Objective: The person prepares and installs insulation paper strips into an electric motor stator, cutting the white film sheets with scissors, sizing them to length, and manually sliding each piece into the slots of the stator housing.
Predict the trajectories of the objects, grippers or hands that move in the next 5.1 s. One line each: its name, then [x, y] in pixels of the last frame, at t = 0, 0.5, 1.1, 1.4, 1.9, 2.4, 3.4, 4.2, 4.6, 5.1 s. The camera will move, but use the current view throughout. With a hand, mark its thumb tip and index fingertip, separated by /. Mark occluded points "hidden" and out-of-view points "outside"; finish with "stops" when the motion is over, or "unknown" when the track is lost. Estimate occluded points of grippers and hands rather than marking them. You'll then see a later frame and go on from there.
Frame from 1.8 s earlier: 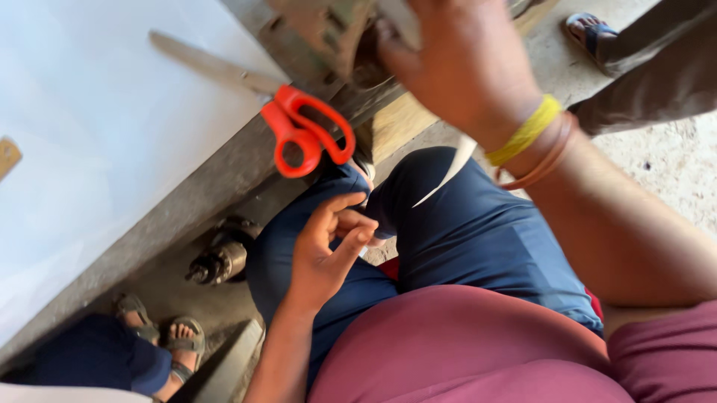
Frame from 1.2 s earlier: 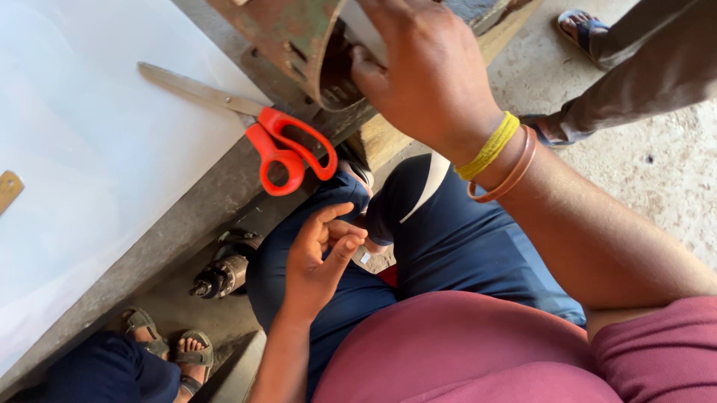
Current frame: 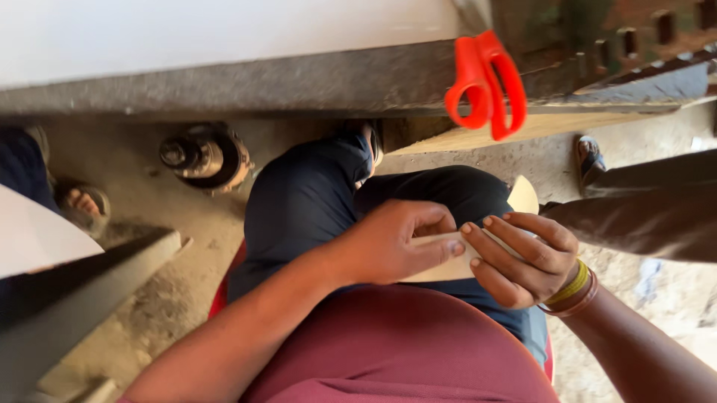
orange-handled scissors: [478, 47] [478, 47] [482, 58] [509, 139] [501, 233] [505, 278] [470, 253] [472, 252] [474, 258] [470, 266]
long white film strip: [493, 235] [446, 219] [464, 206] [465, 199] [463, 175] [475, 171] [475, 182] [467, 176] [455, 181] [445, 188]
left hand: [458, 251]/[447, 251] [432, 218]/[429, 221] [429, 208]/[426, 208] [426, 203]/[423, 204] [421, 187]/[415, 185] [429, 193]/[424, 192] [432, 205]/[421, 209] [434, 210]/[422, 210] [428, 230]/[442, 177] [426, 250]/[450, 213]
right hand: [470, 252]/[481, 258] [450, 243]/[437, 219] [489, 125]/[498, 107] [546, 214]/[536, 196] [513, 282]/[496, 248] [546, 325]/[516, 290] [512, 304]/[485, 263] [497, 297]/[484, 265] [506, 305]/[486, 271] [505, 307]/[487, 284]

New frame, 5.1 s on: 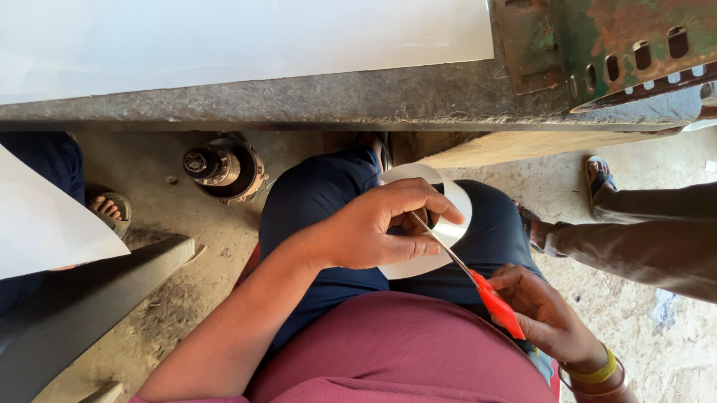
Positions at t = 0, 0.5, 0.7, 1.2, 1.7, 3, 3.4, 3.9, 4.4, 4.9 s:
orange-handled scissors: [473, 275] [469, 275] [471, 279] [532, 237] [501, 46] [483, 47] stops
long white film strip: [454, 196] [453, 194] [447, 192] [439, 185] [429, 190] [461, 227] [456, 223] [439, 231] [463, 215] [434, 218]
short white film piece: hidden hidden [414, 274] [407, 255] [400, 252] [382, 246] [397, 233] [394, 207] [406, 209] [403, 205]
left hand: [435, 254]/[458, 219] [439, 265]/[459, 226] [438, 265]/[458, 222] [431, 247]/[441, 221] [421, 242]/[431, 221] [390, 211]/[407, 197] [396, 194]/[403, 178] [381, 178]/[392, 170] [374, 176]/[381, 174] [381, 174]/[386, 174]
right hand: [507, 316]/[489, 293] [506, 314]/[488, 289] [500, 314]/[488, 291] [550, 282]/[533, 253] [512, 121]/[522, 78] [499, 271]/[499, 244] [468, 280]/[494, 253] [424, 269]/[453, 241] [468, 242]/[480, 232] [445, 258]/[446, 235]

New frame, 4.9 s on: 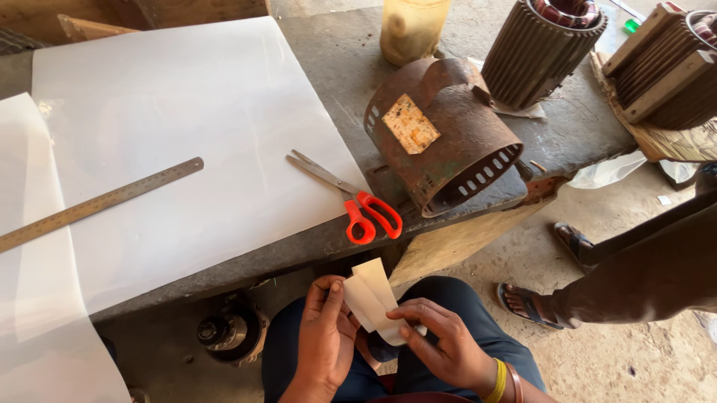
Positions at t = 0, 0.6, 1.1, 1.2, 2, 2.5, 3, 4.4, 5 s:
orange-handled scissors: [354, 196] [354, 196] [354, 196] [354, 196] [354, 196] [354, 196] [354, 196] [354, 196] [408, 240]
long white film strip: [383, 305] [392, 315] [407, 300] [404, 298] [410, 295] [410, 294] [413, 295] [295, 197] [319, 231]
left hand: [336, 285]/[341, 283] [359, 288]/[360, 278] [364, 287]/[365, 288] [365, 287]/[367, 286] [372, 288]/[371, 272] [371, 288]/[370, 275] [372, 289]/[371, 280] [278, 270]/[295, 270] [297, 280]/[312, 288]
right hand: [400, 333]/[393, 314] [405, 321]/[403, 305] [418, 304]/[414, 284] [420, 302]/[414, 284] [422, 298]/[417, 281] [425, 296]/[425, 279] [428, 293]/[425, 281] [390, 258]/[389, 231] [441, 278]/[433, 260]

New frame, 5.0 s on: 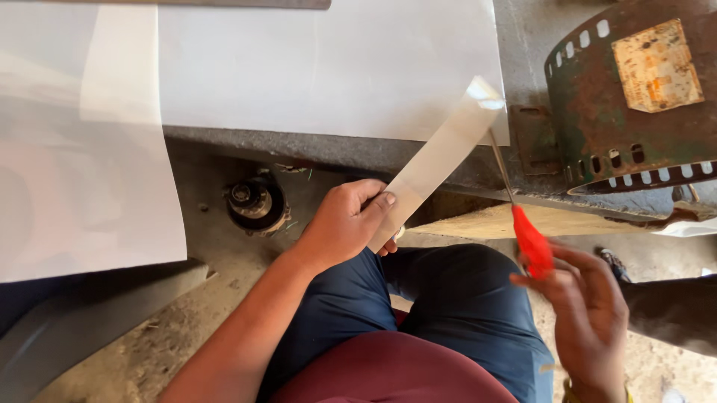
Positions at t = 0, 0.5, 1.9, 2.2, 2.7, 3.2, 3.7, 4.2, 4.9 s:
orange-handled scissors: [516, 209] [461, 258] [456, 271] [458, 269] [458, 266] [456, 262] [455, 251] [469, 223] [499, 271]
long white film strip: [443, 154] [433, 163] [488, 190] [488, 188] [487, 185] [485, 180] [483, 177] [405, 30] [405, 30]
short white film piece: hidden hidden hidden hidden hidden hidden hidden [391, 216] [477, 176]
left hand: [393, 196]/[399, 210] [388, 198]/[392, 214] [404, 227]/[399, 228] [404, 227]/[399, 228] [400, 227]/[398, 227] [399, 229]/[395, 232] [398, 226]/[391, 240] [391, 208]/[394, 219] [472, 163]/[477, 167]
right hand: [557, 268]/[551, 245] [494, 306]/[466, 284] [474, 309]/[454, 285] [472, 312]/[455, 285] [468, 310]/[457, 288] [463, 307]/[455, 286] [461, 294]/[452, 270] [464, 263]/[456, 241] [508, 313]/[494, 284]

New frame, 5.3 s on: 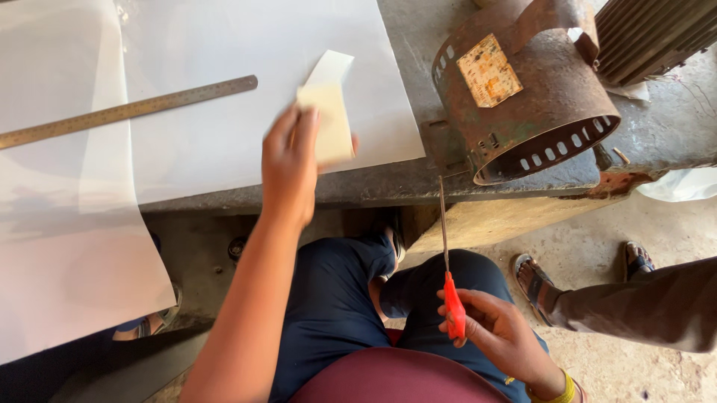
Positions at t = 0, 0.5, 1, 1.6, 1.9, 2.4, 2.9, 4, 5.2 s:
orange-handled scissors: [448, 274] [444, 270] [442, 271] [389, 253] [380, 259] [378, 264] [379, 262] [378, 260] [377, 250]
short white film piece: hidden [372, 138] [374, 157] stops
short white film piece: [328, 125] [340, 131] [329, 148] [328, 182] [321, 163] [333, 173] [337, 180] [334, 184] [341, 198]
left hand: [319, 123]/[332, 122] [362, 132]/[344, 131] [321, 143]/[331, 133] [323, 192]/[310, 174] [323, 195]/[317, 170] [333, 201]/[328, 194] [335, 206]/[331, 196] [319, 195]/[314, 183] [331, 201]/[337, 198]
right hand: [460, 318]/[447, 292] [455, 311]/[442, 286] [451, 311]/[439, 288] [404, 301]/[389, 269] [398, 308]/[378, 274] [392, 313]/[380, 280] [388, 309]/[380, 277] [384, 306]/[380, 283] [384, 293]/[376, 269]

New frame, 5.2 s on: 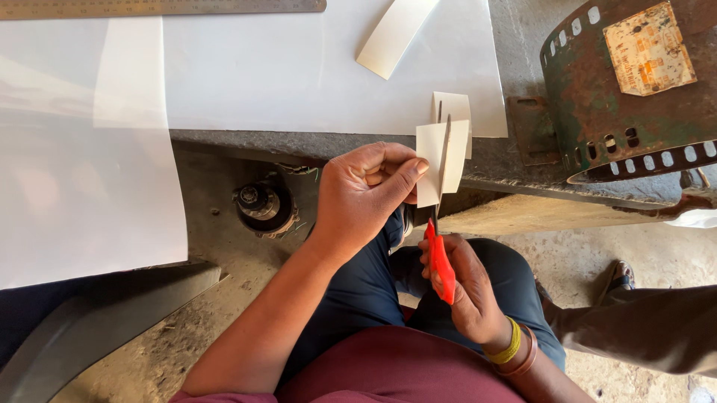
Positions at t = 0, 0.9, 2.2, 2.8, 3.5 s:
orange-handled scissors: [435, 226] [431, 210] [495, 120] stops
short white film piece: [429, 163] [424, 163] [465, 204] [489, 241] [491, 248]
narrow white film piece: [455, 157] [449, 150] [443, 127] stops
left hand: [418, 165]/[422, 162] [417, 166]/[421, 163] [457, 215]/[458, 208] [469, 240]/[475, 216] [463, 241]/[472, 222]
right hand: [438, 275]/[426, 246] [436, 256]/[424, 225] [468, 233]/[491, 215] [478, 258]/[488, 228] [476, 253]/[491, 225]

